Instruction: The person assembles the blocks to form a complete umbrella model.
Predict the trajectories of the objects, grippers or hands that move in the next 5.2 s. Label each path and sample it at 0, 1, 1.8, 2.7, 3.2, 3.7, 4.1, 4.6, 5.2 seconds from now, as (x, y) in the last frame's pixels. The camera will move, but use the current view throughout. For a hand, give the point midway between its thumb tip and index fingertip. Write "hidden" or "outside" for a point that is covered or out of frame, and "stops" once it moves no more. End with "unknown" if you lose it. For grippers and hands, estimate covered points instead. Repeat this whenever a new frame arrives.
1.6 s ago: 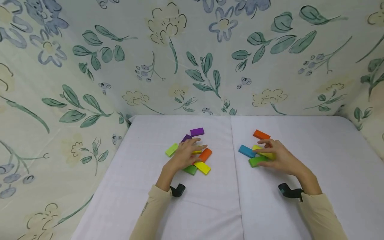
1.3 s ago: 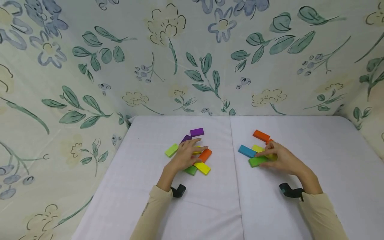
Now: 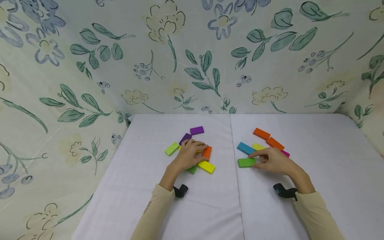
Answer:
orange rectangular block: (206, 153) (207, 153) (206, 155) (214, 149) (221, 145) stops
green rectangular block: (247, 162) (243, 163) (242, 169) (229, 168) (227, 166) (224, 163) (222, 160) stops
left hand: (211, 153) (211, 153) (210, 155) (218, 149) (225, 145) stops
right hand: (255, 164) (247, 166) (247, 170) (234, 170) (231, 168) (228, 165) (227, 161) stops

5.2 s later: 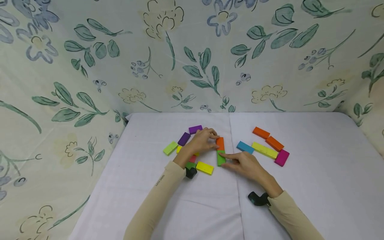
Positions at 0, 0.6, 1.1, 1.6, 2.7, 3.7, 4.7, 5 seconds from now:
blue rectangular block: (245, 147) (245, 147) (245, 147) (245, 147) (244, 151) (242, 153) (234, 165) (225, 172)
right hand: (224, 161) (224, 162) (224, 161) (235, 155) (249, 153) (246, 154) (238, 166) (229, 174)

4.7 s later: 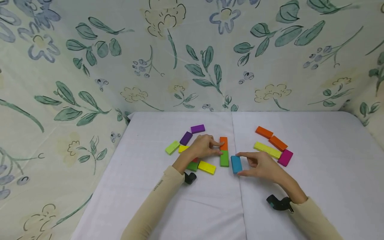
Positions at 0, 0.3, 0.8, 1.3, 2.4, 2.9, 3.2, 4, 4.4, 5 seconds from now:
orange rectangular block: (224, 143) (224, 143) (224, 143) (224, 143) (224, 143) (224, 143) (223, 143) (224, 148) stops
green rectangular block: (224, 158) (224, 158) (224, 158) (224, 158) (224, 158) (224, 158) (224, 158) (224, 163) (225, 166) (224, 166)
blue rectangular block: (236, 165) (227, 172) (225, 174) (224, 174) (224, 174) (224, 175) (224, 175) (225, 181) (225, 184) (225, 185)
long pale yellow block: (268, 150) (268, 150) (268, 150) (268, 150) (268, 150) (268, 150) (268, 150) (259, 148) (244, 142) (234, 141)
left hand: (226, 149) (227, 149) (226, 149) (226, 149) (226, 149) (227, 151) (227, 152) (227, 157) stops
right hand: (240, 166) (231, 174) (229, 176) (227, 177) (226, 176) (229, 173) (256, 154) (266, 151) (249, 144) (239, 141)

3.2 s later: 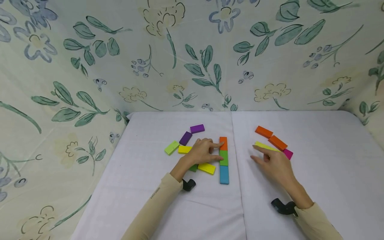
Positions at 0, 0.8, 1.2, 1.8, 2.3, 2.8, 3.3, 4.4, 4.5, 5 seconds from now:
orange rectangular block: (223, 143) (224, 148) stops
green rectangular block: (224, 158) (224, 163) (225, 166) stops
blue rectangular block: (224, 175) (225, 181) (225, 184) stops
long pale yellow block: (267, 147) (260, 149) (243, 142) (234, 141) stops
left hand: (227, 152) (227, 157) (227, 160) (227, 160) (227, 160) (227, 160) (227, 160) (221, 149) (215, 147) (194, 150)
right hand: (256, 154) (266, 150) (249, 144) (239, 141) (239, 142) (236, 141) (231, 144) stops

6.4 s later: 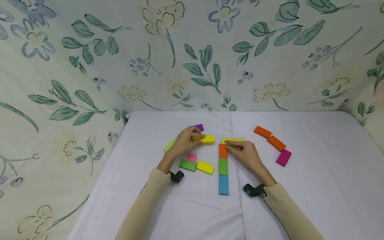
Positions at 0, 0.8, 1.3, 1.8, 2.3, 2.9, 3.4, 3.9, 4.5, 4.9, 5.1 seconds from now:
long bright yellow block: (204, 139) (211, 140) (212, 140) (214, 141) (217, 140) stops
magenta rectangular block: (284, 157) (284, 157) (284, 157) (284, 157) (284, 157) (284, 157) (284, 157) (284, 156) (284, 158) (273, 151) (264, 145)
left hand: (207, 140) (215, 140) (215, 140) (224, 146) stops
right hand: (228, 145) (228, 145) (228, 145) (229, 145) (228, 145) (229, 145) (247, 144) (281, 153) (290, 161) (280, 153) (271, 147)

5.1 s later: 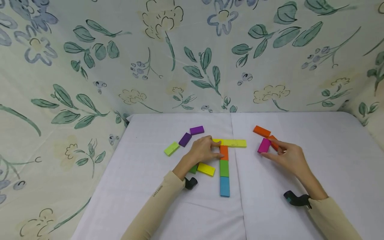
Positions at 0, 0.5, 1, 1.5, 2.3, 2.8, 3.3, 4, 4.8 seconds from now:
magenta rectangular block: (264, 146) (254, 138) (252, 136) stops
right hand: (271, 148) (259, 139) (257, 137) (257, 137) (279, 143) (279, 149) (274, 146) (272, 145) (273, 142)

